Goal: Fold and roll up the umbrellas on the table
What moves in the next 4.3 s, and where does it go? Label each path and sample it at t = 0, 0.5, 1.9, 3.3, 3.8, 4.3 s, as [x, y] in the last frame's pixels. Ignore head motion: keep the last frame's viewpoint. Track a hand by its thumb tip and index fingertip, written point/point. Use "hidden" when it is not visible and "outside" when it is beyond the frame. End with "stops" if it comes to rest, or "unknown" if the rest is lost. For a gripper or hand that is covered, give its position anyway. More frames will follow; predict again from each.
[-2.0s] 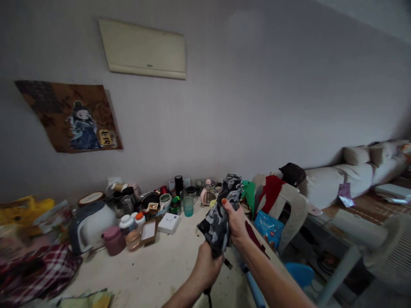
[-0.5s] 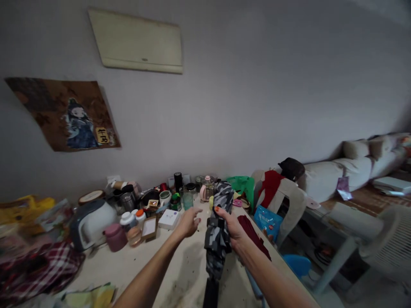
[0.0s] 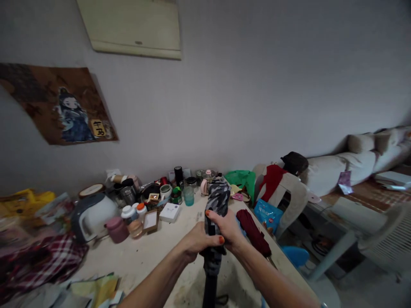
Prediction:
black and grey camouflage umbrella: [215, 233] [216, 226] [204, 216] [221, 237] [215, 228] [208, 229]
left hand: [225, 239]/[223, 231] [218, 239]/[216, 225] [203, 229]/[202, 218] [224, 258]/[225, 242] [207, 247]/[207, 229] [199, 242]/[201, 223]
right hand: [207, 210]/[211, 209] [213, 205]/[219, 203] [209, 232]/[205, 224] [220, 209]/[237, 181] [236, 191]/[237, 184] [231, 209]/[228, 205]

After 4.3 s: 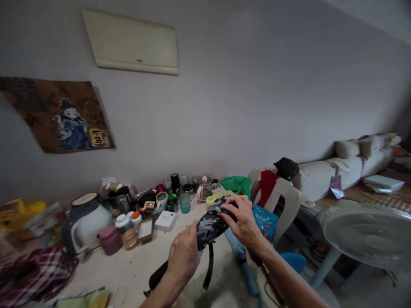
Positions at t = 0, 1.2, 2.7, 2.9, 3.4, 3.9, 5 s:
black and grey camouflage umbrella: [203, 234] [201, 232] [203, 234] [210, 239] [215, 250] [215, 240] [209, 248]
left hand: [195, 247]/[196, 229] [190, 243]/[193, 227] [202, 250]/[202, 235] [211, 257]/[210, 239] [218, 294]/[224, 270] [216, 261]/[214, 243] [213, 273]/[221, 269]
right hand: [224, 213]/[222, 208] [229, 211]/[224, 210] [237, 193]/[233, 192] [219, 215]/[225, 194] [221, 205]/[225, 187] [211, 210]/[221, 199] unknown

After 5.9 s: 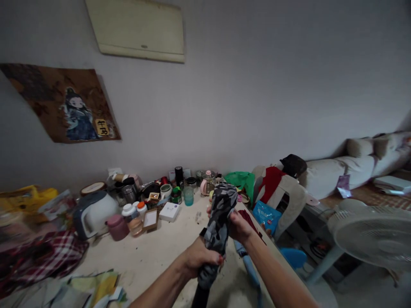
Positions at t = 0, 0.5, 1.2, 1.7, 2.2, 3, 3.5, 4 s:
black and grey camouflage umbrella: [216, 236] [218, 235] [204, 226] [201, 222] [200, 222] [208, 219] [201, 224] [240, 236]
left hand: [222, 262]/[223, 247] [222, 265]/[224, 250] [206, 239]/[200, 217] [197, 233]/[196, 223] [201, 234]/[201, 220] [196, 227]/[200, 221] [211, 230]/[209, 230] [205, 251]/[204, 246]

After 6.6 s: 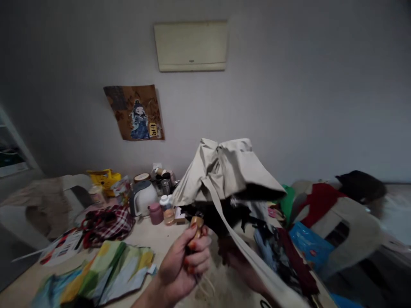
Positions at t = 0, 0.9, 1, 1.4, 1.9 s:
beige umbrella with wooden handle: [225, 178] [255, 192] [267, 182] [285, 163] [314, 133]
left hand: [197, 227]/[205, 234] [262, 248]/[251, 254] [265, 257]/[255, 263] [271, 236]/[256, 241] [278, 219]/[275, 226]

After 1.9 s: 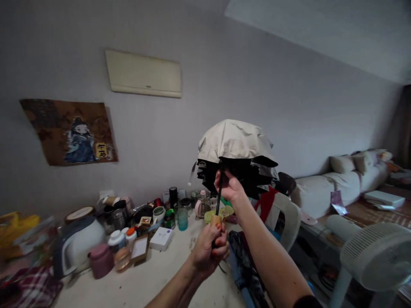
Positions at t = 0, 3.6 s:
beige umbrella with wooden handle: [234, 152] [171, 237]
left hand: [222, 222]/[223, 229] [170, 250]/[168, 255]
right hand: [221, 167]/[223, 168] [216, 265]/[215, 266]

